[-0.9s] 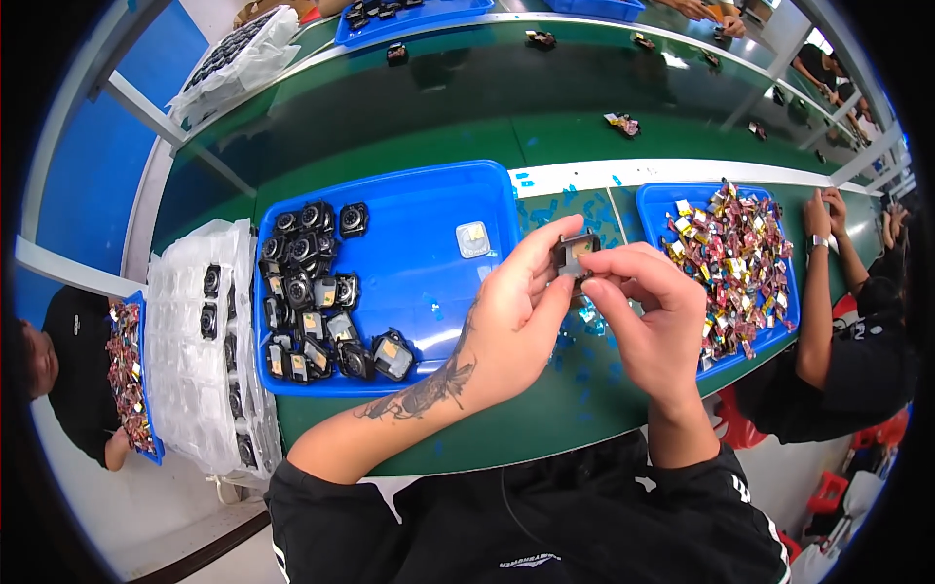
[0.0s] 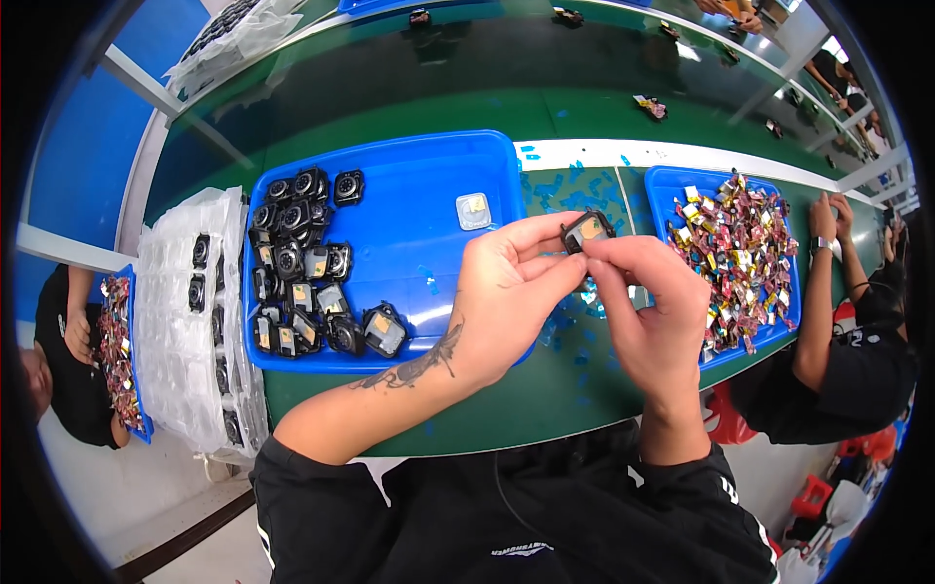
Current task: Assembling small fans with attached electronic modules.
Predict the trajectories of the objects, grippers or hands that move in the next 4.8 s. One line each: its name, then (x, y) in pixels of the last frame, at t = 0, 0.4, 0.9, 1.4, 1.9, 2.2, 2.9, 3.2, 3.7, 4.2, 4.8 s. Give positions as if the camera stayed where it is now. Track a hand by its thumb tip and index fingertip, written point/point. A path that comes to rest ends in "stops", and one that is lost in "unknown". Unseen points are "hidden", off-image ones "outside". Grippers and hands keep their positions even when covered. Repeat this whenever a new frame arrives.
black square plastic housing: (587, 232) (597, 233) (629, 239) (644, 240) (635, 253) (625, 227) (646, 275) (667, 253) (663, 251) (580, 188) (630, 102)
red circuit board with battery: hidden hidden (624, 290) (636, 286) (627, 296) (627, 269) (676, 300) (672, 283) (668, 279) (599, 210) (637, 94)
left hand: (584, 261)/(587, 219) (591, 262)/(593, 219) (592, 271)/(600, 218) (589, 272)/(601, 217) (587, 265)/(597, 225) (575, 231)/(583, 188) (582, 308)/(593, 301) (588, 295)/(616, 251) (591, 291)/(617, 242) (504, 238)/(518, 172) (350, 196)/(359, 170)
right hand: (596, 263)/(598, 245) (609, 267)/(613, 242) (611, 268)/(609, 249) (608, 268)/(612, 253) (607, 257)/(637, 260) (614, 288)/(637, 252) (632, 307)/(640, 288) (615, 293)/(649, 251) (616, 284)/(656, 239) (603, 196)/(604, 148) (612, 97)/(609, 86)

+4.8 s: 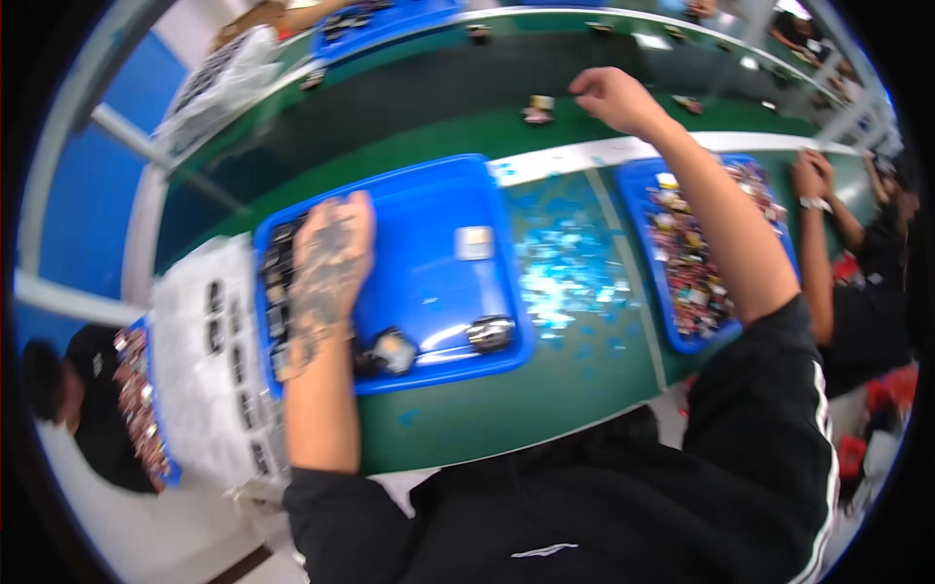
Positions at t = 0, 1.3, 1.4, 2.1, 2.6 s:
black square plastic housing: hidden (535, 227) (536, 228) (551, 253) (541, 248)
red circuit board with battery: hidden (603, 289) (603, 285) (592, 284) (581, 272)
left hand: (356, 228)/(361, 202) (562, 243)/(544, 181) (563, 244)/(544, 182) (577, 276)/(584, 257) (571, 261)/(577, 240)
right hand: (588, 105)/(584, 94) (620, 258)/(616, 255) (615, 261)/(608, 257) (601, 264)/(608, 253) (602, 280)/(603, 268)

